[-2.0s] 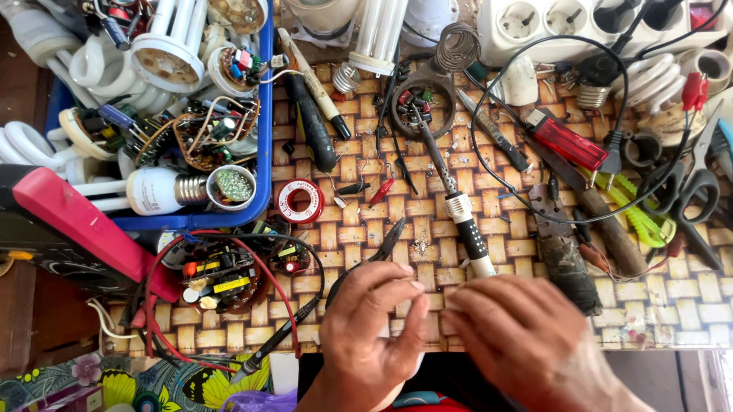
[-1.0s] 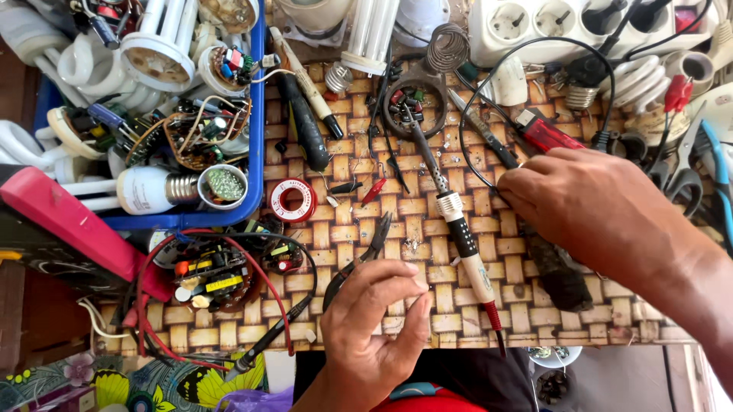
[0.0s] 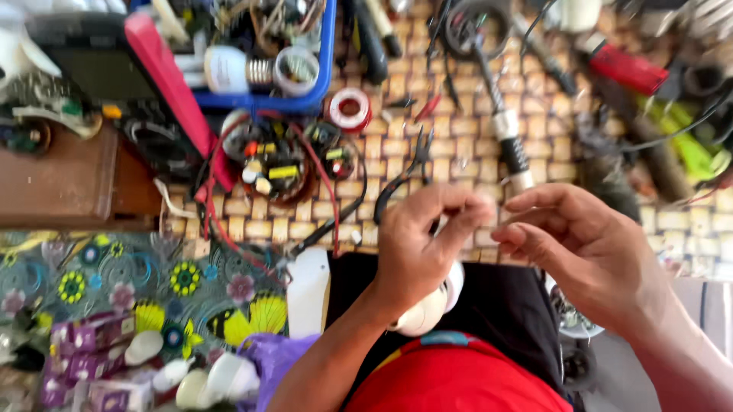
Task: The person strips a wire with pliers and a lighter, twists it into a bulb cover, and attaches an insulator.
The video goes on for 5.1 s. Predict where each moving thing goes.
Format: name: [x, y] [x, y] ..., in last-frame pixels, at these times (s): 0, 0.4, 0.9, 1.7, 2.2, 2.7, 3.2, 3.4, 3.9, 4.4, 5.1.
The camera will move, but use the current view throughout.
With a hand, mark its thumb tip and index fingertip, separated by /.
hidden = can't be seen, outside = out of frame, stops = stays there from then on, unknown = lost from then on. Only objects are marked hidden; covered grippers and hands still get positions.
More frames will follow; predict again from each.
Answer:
spiral bulb with cream cover marked in black handwriting: [426, 307] [425, 326] [435, 309] [446, 291] [452, 290] [446, 290] stops
short thin wire: [490, 213] [494, 205] [476, 213] [435, 287] [432, 275] [418, 281] [431, 310] [454, 329] [481, 310] [437, 190] [398, 157]
left hand: [488, 215]/[487, 215] [483, 208]/[482, 197] [467, 226]/[466, 212] [424, 290]/[424, 283] [423, 275]/[423, 269] [409, 286]/[409, 277] [420, 311]/[420, 307] [440, 332]/[438, 322] [464, 316]/[462, 305] [426, 203]/[430, 195] [383, 163]/[382, 151]
right hand: [512, 242]/[503, 219] [420, 348]/[423, 283] [433, 344]/[433, 266] [452, 322]/[470, 266] [440, 314]/[470, 276] [432, 321]/[461, 271] [465, 336]/[485, 286] [460, 356]/[474, 332] [513, 318]/[502, 322] outside [427, 201]/[442, 180]

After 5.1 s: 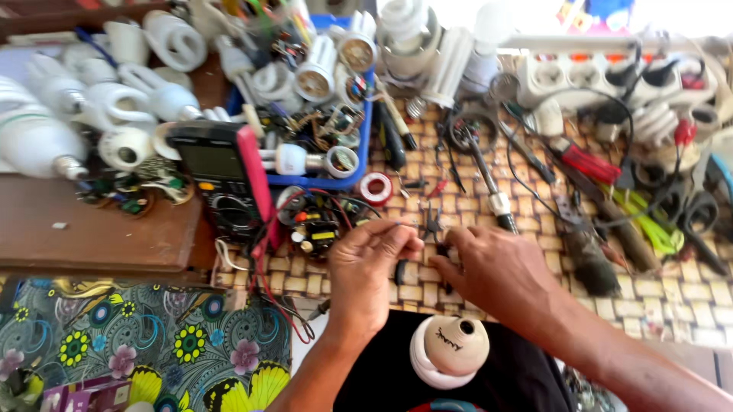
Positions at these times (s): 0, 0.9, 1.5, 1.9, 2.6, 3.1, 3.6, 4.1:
black-handled pliers: [431, 232] [490, 220] [483, 253] [474, 255] [482, 246] [465, 238] [459, 202] [489, 210]
red lighter: [585, 161] [585, 161] [585, 161] [585, 161] [585, 161] [585, 161] [585, 137] [528, 203]
short thin wire: [415, 227] [419, 205] [432, 224] [436, 221] [448, 215] [446, 181] [479, 186] [519, 205]
left hand: [403, 231]/[402, 222] [434, 208]/[423, 207] [435, 232]/[425, 228] [434, 230]/[428, 228] [457, 237]/[437, 196] [465, 212]/[481, 214] [463, 207]/[472, 202] [489, 218]/[501, 211]
right hand: [437, 263]/[450, 246] [506, 227]/[483, 232] [473, 280]/[486, 271] [463, 283]/[479, 273] [464, 265]/[502, 280] [497, 253]/[486, 266] [582, 146]/[589, 145] [530, 214]/[514, 225]

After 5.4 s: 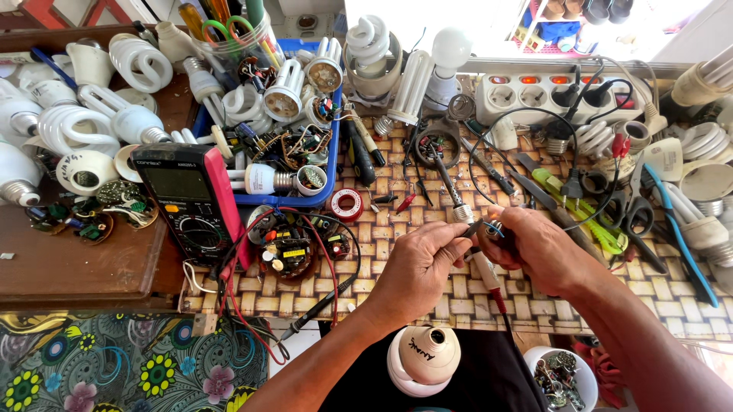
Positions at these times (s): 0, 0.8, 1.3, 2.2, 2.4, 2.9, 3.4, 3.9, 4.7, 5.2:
black-handled pliers: [470, 232] [469, 230] [465, 228] [393, 194] [445, 205] [447, 214] [423, 224] [409, 247] stops
red lighter: [495, 233] [495, 233] [498, 233] [534, 218] [564, 172] [553, 179] stops
short thin wire: [489, 227] [488, 224] [484, 223] [407, 183] [461, 194] [461, 206] [471, 213] [491, 266] [444, 348] [439, 354]
left hand: [467, 239]/[480, 232] [464, 235]/[476, 233] [462, 234]/[474, 235] [412, 214]/[422, 205] [447, 218]/[446, 201] [445, 222]/[447, 208] [423, 235]/[422, 221] [437, 323]/[434, 310] [441, 355]/[434, 348] [435, 363]/[437, 354]
right hand: [492, 209]/[498, 250] [491, 210]/[498, 255] [494, 213]/[501, 257] [498, 228]/[501, 238] [536, 180]/[536, 167] [473, 210]/[466, 203] [477, 214]/[475, 212] [502, 264]/[499, 264] [454, 352]/[451, 346] [450, 357]/[450, 352]

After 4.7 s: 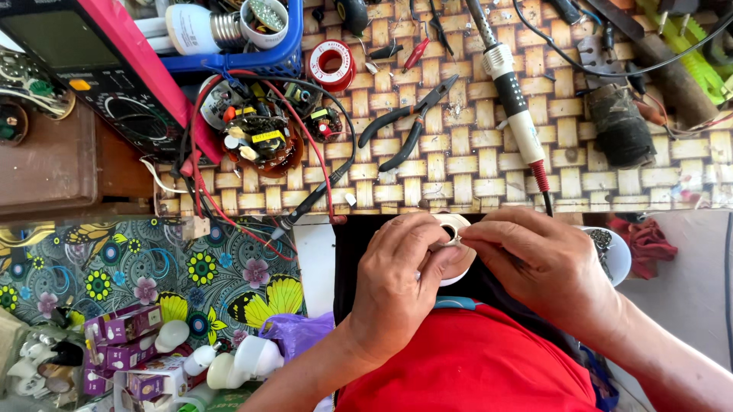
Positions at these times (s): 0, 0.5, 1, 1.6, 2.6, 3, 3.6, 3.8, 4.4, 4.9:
spiral bulb with cream cover marked in black handwriting: [451, 248] [443, 255] [444, 254] [446, 253] [442, 256] [444, 255] [457, 266] [461, 281] [471, 321] [474, 336]
short thin wire: [459, 237] [453, 244] [452, 243] [453, 243] [452, 241] [459, 237] [474, 239] [482, 258] [496, 291] [497, 302]
left hand: [454, 246]/[446, 238] [447, 255]/[450, 245] [448, 255]/[449, 241] [450, 254]/[450, 239] [449, 255]/[446, 243] [456, 264]/[451, 244] [495, 294]/[471, 253] [505, 315]/[477, 258] [527, 361]/[494, 317] [533, 378]/[497, 344]
right hand: [471, 241]/[468, 235] [466, 246]/[467, 241] [462, 251]/[467, 246] [461, 251]/[467, 245] [466, 251]/[463, 245] [474, 242]/[469, 241] [484, 242]/[481, 245] [499, 268]/[493, 263] [512, 300]/[510, 298] [516, 311]/[514, 309]

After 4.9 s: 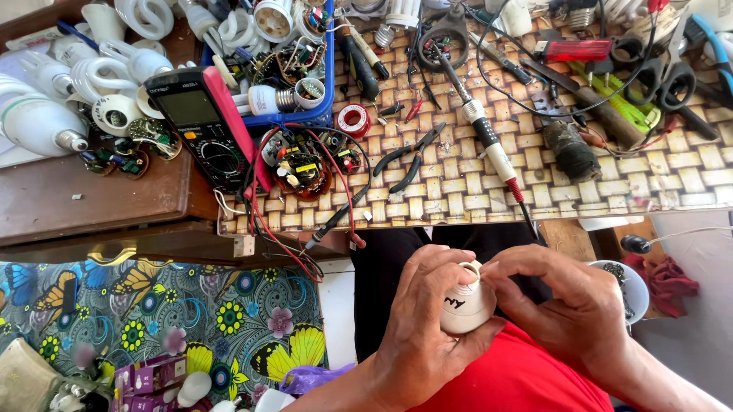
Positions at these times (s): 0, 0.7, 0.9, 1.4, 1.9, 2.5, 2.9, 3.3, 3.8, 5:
spiral bulb with cream cover marked in black handwriting: [465, 303] [459, 304] [457, 305] [447, 287] [444, 285] [450, 299] [449, 299] [444, 292] [452, 296] [420, 298]
short thin wire: [479, 271] [479, 274] [480, 275] [480, 277] [489, 291] [484, 280] [480, 279] [476, 277] [482, 269] hidden
left hand: [505, 317]/[470, 281] [501, 319]/[465, 282] [502, 319]/[466, 282] [490, 308]/[472, 285] [492, 307]/[478, 290] [493, 317]/[468, 277] [489, 310]/[467, 273] [491, 312]/[469, 275] [491, 314]/[472, 270] [453, 283]/[454, 280]
right hand: [494, 277]/[492, 275] [475, 287]/[479, 272] [477, 291]/[481, 275] [491, 280]/[494, 280] [496, 284]/[497, 309] [479, 296]/[499, 284] [489, 308]/[483, 286] [483, 291]/[490, 284] [491, 264]/[493, 277] [473, 273]/[472, 286]

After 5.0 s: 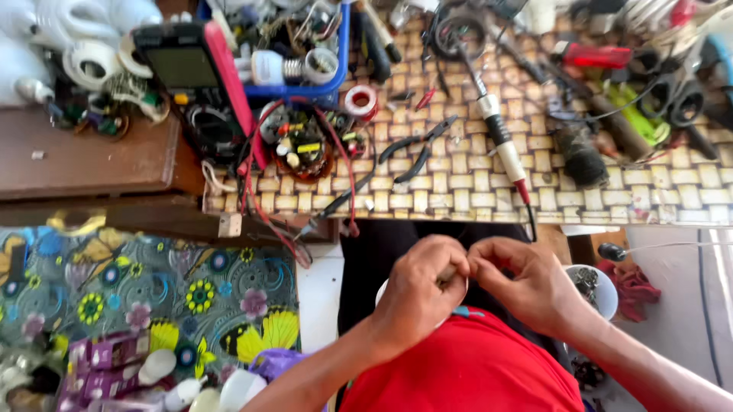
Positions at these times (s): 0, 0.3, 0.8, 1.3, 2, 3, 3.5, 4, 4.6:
spiral bulb with cream cover marked in black handwriting: [426, 293] [429, 275] [420, 275] [434, 276] [461, 289] [484, 306] [478, 299] [481, 304] [476, 298]
short thin wire: hidden hidden [453, 261] [460, 255] [499, 261] [525, 274] [515, 268] [519, 267] [523, 253]
left hand: [461, 280]/[466, 277] [458, 259]/[456, 260] [450, 276]/[443, 257] [460, 300]/[447, 252] [496, 327]/[492, 259] [512, 350]/[516, 271] [522, 333]/[512, 266] [524, 347]/[513, 264] [516, 339]/[508, 260]
right hand: [478, 271]/[476, 284] [470, 255]/[470, 261] [463, 261]/[461, 269] [470, 255]/[468, 272] [506, 273]/[512, 263] [571, 299]/[536, 274] [541, 265]/[535, 272] [552, 298]/[524, 279] [555, 253]/[545, 230]

